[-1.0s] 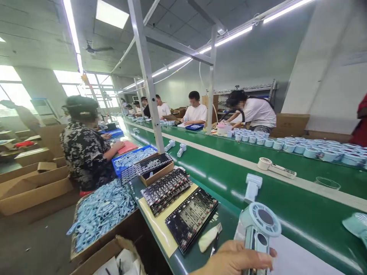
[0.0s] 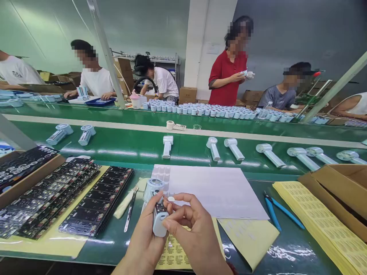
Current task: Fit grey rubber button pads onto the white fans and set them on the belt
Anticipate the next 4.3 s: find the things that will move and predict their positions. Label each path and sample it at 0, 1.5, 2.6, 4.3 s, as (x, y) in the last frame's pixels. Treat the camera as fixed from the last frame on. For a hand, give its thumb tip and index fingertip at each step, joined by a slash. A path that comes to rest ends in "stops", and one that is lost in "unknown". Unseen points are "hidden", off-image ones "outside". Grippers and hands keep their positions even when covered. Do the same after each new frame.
pale blue-white handheld fan: (157, 206) (166, 216) (162, 181) (156, 141)
pale blue-white handheld fan: (87, 134) (87, 134) (87, 134) (133, 152)
left hand: (163, 195)/(163, 196) (181, 215)/(176, 212) (168, 191)/(170, 180) (138, 160)/(141, 148)
right hand: (165, 224)/(170, 202) (197, 223)/(197, 227) (182, 192)/(178, 189) (177, 199)/(169, 184)

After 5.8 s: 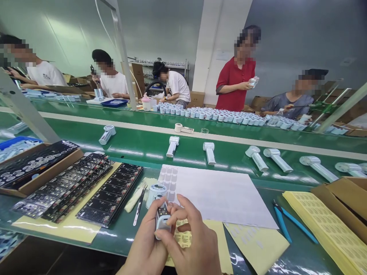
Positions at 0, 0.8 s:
pale blue-white handheld fan: (159, 209) (175, 218)
left hand: (164, 198)/(163, 200) (190, 226)/(179, 214)
right hand: (160, 230)/(173, 196) (205, 226)/(202, 233)

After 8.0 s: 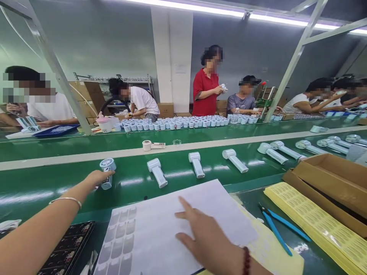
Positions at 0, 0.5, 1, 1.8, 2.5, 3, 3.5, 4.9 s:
pale blue-white handheld fan: hidden (83, 182) (91, 220) outside outside outside hidden outside

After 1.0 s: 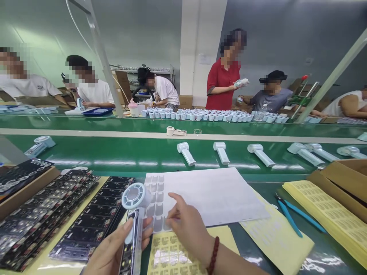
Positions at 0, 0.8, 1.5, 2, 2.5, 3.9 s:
pale blue-white handheld fan: (143, 168) (159, 225) (159, 227) (160, 224) hidden (172, 217)
grey rubber pad: (168, 224) (165, 251) (163, 251) (164, 248) hidden hidden
right hand: (171, 221)/(167, 197) (173, 254)/(177, 207) (170, 255)/(174, 210) (171, 250)/(174, 208) (190, 235)/(198, 199) (177, 240)/(178, 245)

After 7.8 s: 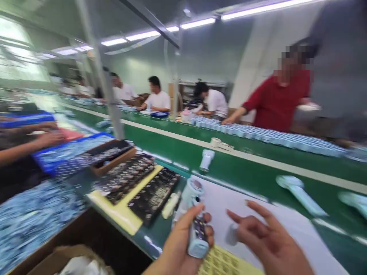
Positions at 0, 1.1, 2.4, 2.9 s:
pale blue-white handheld fan: (195, 215) (226, 235) (236, 252) (240, 253)
grey rubber pad: (232, 236) (220, 256) hidden hidden
left hand: (204, 203)/(206, 209) (217, 216)/(220, 219) (239, 265)/(230, 247) (249, 269)/(234, 250)
right hand: (242, 228)/(243, 210) (232, 261)/(238, 229) outside outside

